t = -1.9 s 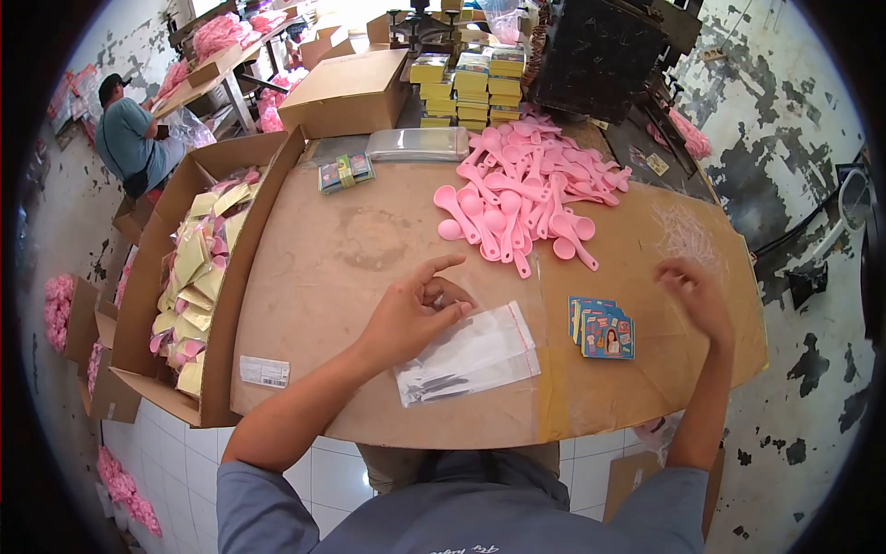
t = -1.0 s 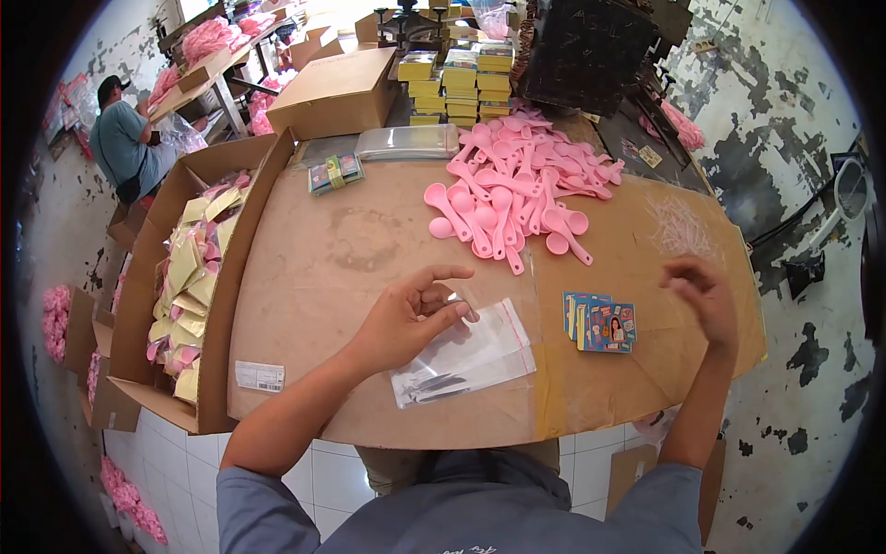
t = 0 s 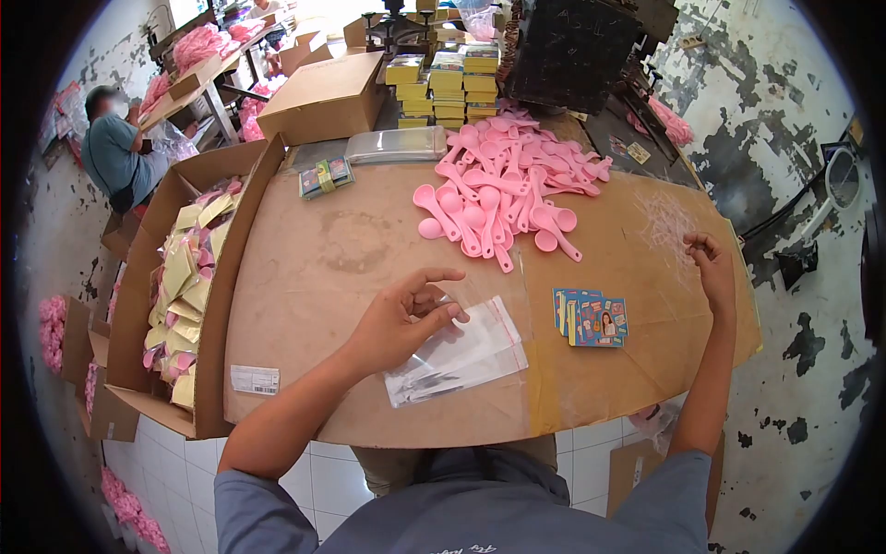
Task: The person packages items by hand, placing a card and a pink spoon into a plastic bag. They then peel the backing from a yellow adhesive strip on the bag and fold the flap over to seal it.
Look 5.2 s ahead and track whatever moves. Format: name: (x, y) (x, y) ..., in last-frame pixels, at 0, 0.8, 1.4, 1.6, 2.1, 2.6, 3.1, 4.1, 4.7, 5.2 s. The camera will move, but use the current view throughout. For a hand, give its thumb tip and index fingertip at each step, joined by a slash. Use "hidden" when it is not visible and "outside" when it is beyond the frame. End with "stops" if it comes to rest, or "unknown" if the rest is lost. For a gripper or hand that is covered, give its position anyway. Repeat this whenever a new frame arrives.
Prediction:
clear plastic bag: (443, 327) (445, 327) (442, 326) (443, 325) (449, 329) (455, 333) (459, 339) (442, 327) (443, 328) (454, 358)
blue card with yellow back: (601, 324) (601, 324) (601, 324) (601, 324) (596, 302) (507, 296) (493, 326) (441, 325) (440, 326) (451, 366)
pink plastic spoon: (556, 233) (556, 233) (556, 233) (556, 233) (556, 233) (556, 233) (556, 233) (557, 230) (509, 281) (462, 347)
left hand: (455, 311)/(461, 278) (455, 312)/(463, 279) (452, 309)/(460, 277) (453, 307)/(461, 276) (458, 311)/(465, 273) (453, 309)/(453, 267) (463, 327)/(465, 281) (452, 308)/(456, 275) (457, 313)/(462, 285) (473, 336)/(486, 314)
right hand: (694, 250)/(687, 240) (706, 259)/(710, 231) (705, 258)/(705, 252) (688, 255)/(689, 238) (599, 307)/(597, 289) (511, 299)/(503, 271) (495, 328)/(480, 304) (565, 240)/(572, 232) (533, 287)/(521, 272) (497, 327)/(450, 292)

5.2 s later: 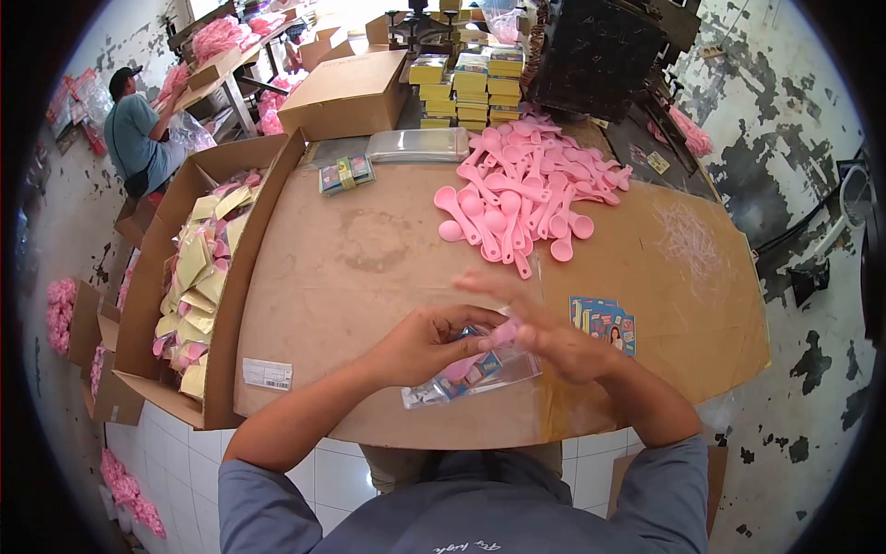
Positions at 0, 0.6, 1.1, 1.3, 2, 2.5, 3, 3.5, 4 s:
clear plastic bag: (471, 363) (485, 333) (470, 358) (462, 363) (456, 357) (461, 344) (460, 343) (466, 334) (482, 329)
blue card with yellow back: (468, 371) (464, 375) (459, 379) (449, 382) (445, 367) (460, 352) (456, 350) (465, 342) (483, 333)
pink plastic spoon: (482, 353) (508, 326) (484, 346) (481, 344) (469, 335) (474, 323) (472, 320) (477, 310) (495, 303)
left hand: (491, 342)/(504, 320) (481, 353)/(496, 294) (492, 348)/(496, 290) (482, 344)/(483, 286) (477, 333)/(484, 300) (472, 313)/(476, 298) (467, 309)/(473, 298) (463, 299)/(472, 284) (463, 301)/(471, 284)
right hand: (516, 335)/(470, 297) (527, 307)/(526, 294) (507, 302)/(501, 281) (494, 308)/(487, 285) (714, 274)/(714, 274) (699, 242)/(695, 214) (704, 246)/(706, 228) (541, 303)/(537, 275) (506, 303)/(502, 294)

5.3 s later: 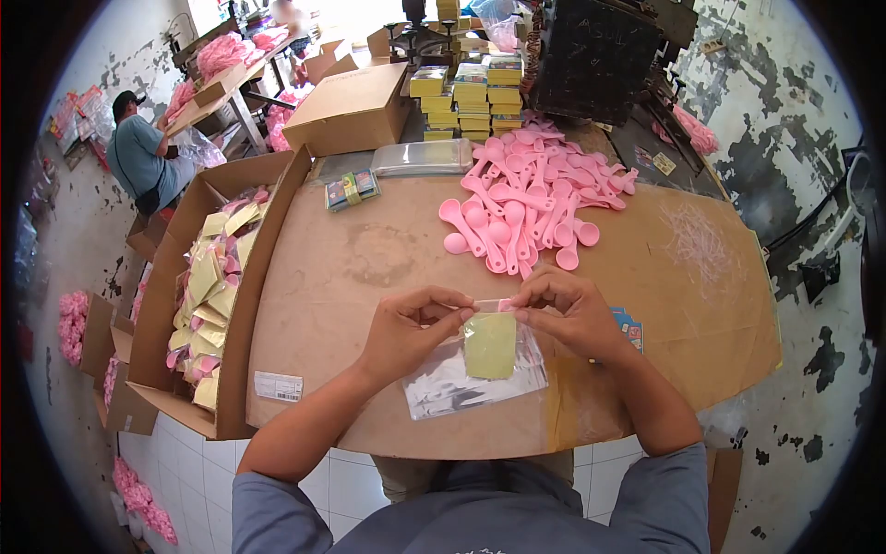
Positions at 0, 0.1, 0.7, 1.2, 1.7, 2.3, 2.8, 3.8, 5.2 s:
clear plastic bag: (490, 341) (490, 341) (489, 327) (289, 237) hidden hidden hidden hidden hidden
blue card with yellow back: (490, 345) (490, 343) (489, 332) (292, 244) hidden hidden hidden hidden hidden
pink plastic spoon: (503, 312) (502, 310) (501, 297) (279, 218) hidden hidden hidden hidden hidden
clear plastic bag: hidden hidden hidden (479, 375) (479, 375) (479, 375) (480, 360) (464, 330) (471, 334)
blue card with yellow back: (622, 338) (622, 338) (622, 338) (622, 338) (622, 338) (622, 338) (618, 332) (514, 340) (472, 338)
stack of clear plastic bags: (476, 375) (476, 375) (476, 375) (476, 375) (476, 375) (476, 375) (476, 375) (461, 342) (466, 345)
left hand: (463, 315)/(466, 302) (462, 310)/(465, 297) (469, 308)/(469, 282) (272, 266)/(266, 257) (311, 276)/(300, 244) (498, 349)/(492, 315) (486, 339)/(485, 321) (471, 314)/(472, 294) (482, 319)/(485, 294)
right hand: (520, 315)/(514, 304) (519, 314)/(514, 296) (516, 331)/(511, 267) (706, 259)/(713, 216) (733, 252)/(731, 254) (667, 298)/(666, 276) (629, 324)/(627, 312) (523, 331)/(518, 314) (557, 278)/(553, 261)

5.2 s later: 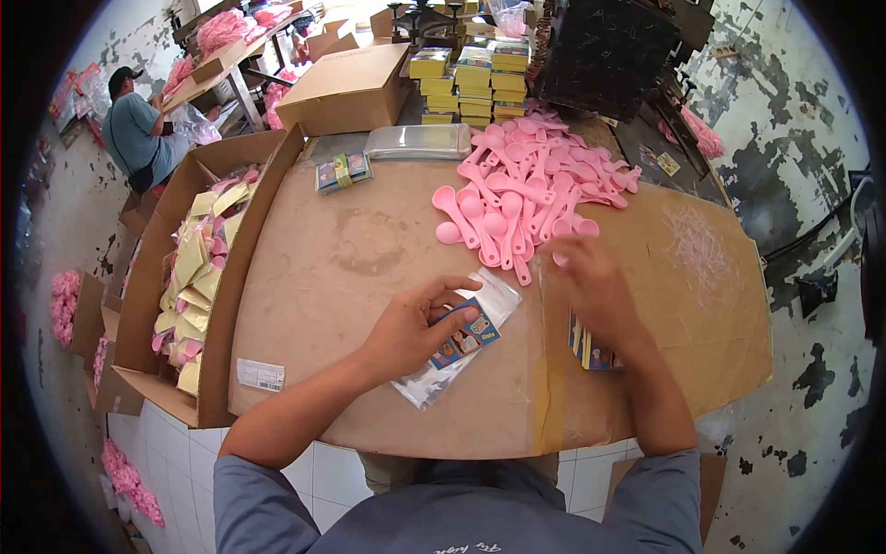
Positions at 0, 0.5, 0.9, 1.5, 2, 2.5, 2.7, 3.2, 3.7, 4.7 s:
clear plastic bag: (460, 334) (462, 345) (461, 336) (463, 340) (453, 367) (436, 394) (461, 372) (467, 368) (454, 376) (478, 359)
blue card with yellow back: (461, 334) (464, 343) (462, 333) (466, 338) (458, 367) (447, 396) (458, 388) (487, 366) (467, 378) (482, 353)
pink plastic spoon: hidden (550, 287) (546, 300) (534, 304) (498, 333) (455, 387) (499, 366) (491, 342) (487, 347) (481, 355)
left hand: (472, 316)/(476, 289) (475, 326)/(481, 314) (472, 311)/(478, 292) (478, 320)/(485, 303) (481, 332)/(491, 319) (482, 347)/(503, 335) (474, 343)/(498, 308) (482, 344)/(499, 313) (477, 345)/(478, 291) (478, 321)/(490, 308)
right hand: (553, 277)/(551, 258) (573, 282)/(563, 268) (566, 301)/(558, 288) (565, 298)/(556, 288) (526, 334)/(505, 297) (506, 373)/(495, 357) (522, 340)/(526, 326) (501, 317)/(499, 299) (489, 317)/(486, 290) (566, 305)/(560, 273)

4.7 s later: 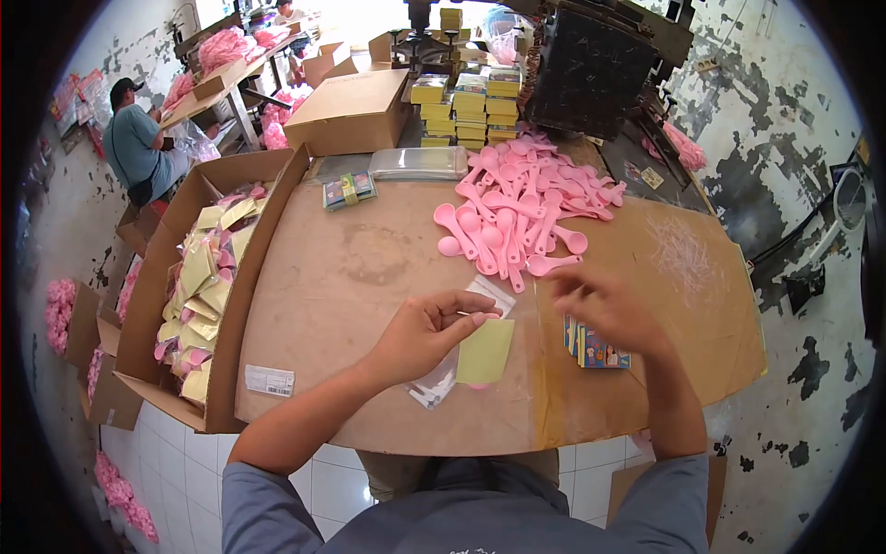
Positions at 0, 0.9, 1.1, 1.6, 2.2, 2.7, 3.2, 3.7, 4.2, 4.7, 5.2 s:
clear plastic bag: (485, 348) (495, 337) (497, 338) (492, 342) (488, 318) (292, 155) hidden hidden hidden hidden hidden
blue card with yellow back: (485, 352) (495, 339) (495, 341) (492, 342) (488, 318) (282, 160) hidden hidden hidden hidden hidden
pink plastic spoon: (485, 352) (495, 339) (497, 342) (493, 347) (491, 325) (311, 147) hidden hidden hidden hidden hidden
blue card with yellow back: (605, 349) (605, 349) (605, 349) (605, 349) (605, 349) (605, 349) (605, 349) (607, 344) (604, 335) (508, 345) (512, 331)
left hand: (482, 319)/(491, 308) (466, 317)/(481, 303) (464, 320)/(481, 308) (474, 313)/(478, 301) (464, 293)/(466, 265) (270, 190)/(280, 174) (471, 323)/(461, 301) (460, 316)/(451, 299) (457, 314)/(454, 299) (463, 312)/(459, 301) (461, 299)/(456, 261)
right hand: (559, 302)/(553, 275) (522, 311)/(515, 303) (525, 311)/(516, 305) (518, 313)/(513, 304) (512, 326)/(505, 308) (585, 284)/(579, 269) (605, 334)/(602, 313) (605, 337)/(602, 323) (610, 322)/(609, 317) (516, 345)/(503, 334) (507, 328)/(508, 315)

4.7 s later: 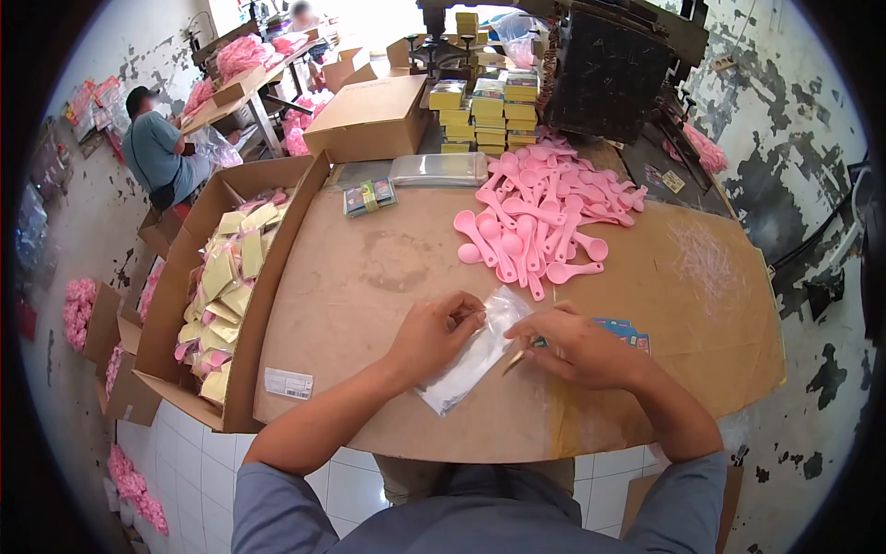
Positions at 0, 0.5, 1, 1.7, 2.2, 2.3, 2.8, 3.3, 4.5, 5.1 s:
clear plastic bag: (473, 346) (468, 338) (474, 338) (479, 348) (474, 346) (473, 341) (479, 339) (482, 342) (483, 357) (482, 380)
blue card with yellow back: (523, 355) (527, 343) (542, 329) (502, 343) (476, 348) (473, 343) (478, 340) (478, 346) hidden (493, 390)
pink plastic spoon: (572, 270) (572, 270) (572, 270) (572, 270) (572, 270) (566, 271) (556, 300) (545, 319) (507, 346) hidden
left hand: (481, 320)/(478, 309) (478, 307)/(474, 269) (494, 327)/(490, 287) (493, 340)/(497, 301) (489, 339)/(498, 304) (488, 332)/(495, 302) (492, 325)/(497, 299) (493, 335)/(498, 306) (508, 359)/(525, 316) (493, 354)/(501, 307)
right hand: (533, 354)/(520, 343) (525, 336)/(526, 324) (538, 318)/(538, 303) (532, 335)/(527, 325) (530, 330)/(526, 318) (561, 289)/(558, 273) (573, 314)/(563, 297) (558, 320)/(548, 305) (533, 326)/(531, 313) (510, 328)/(512, 300)

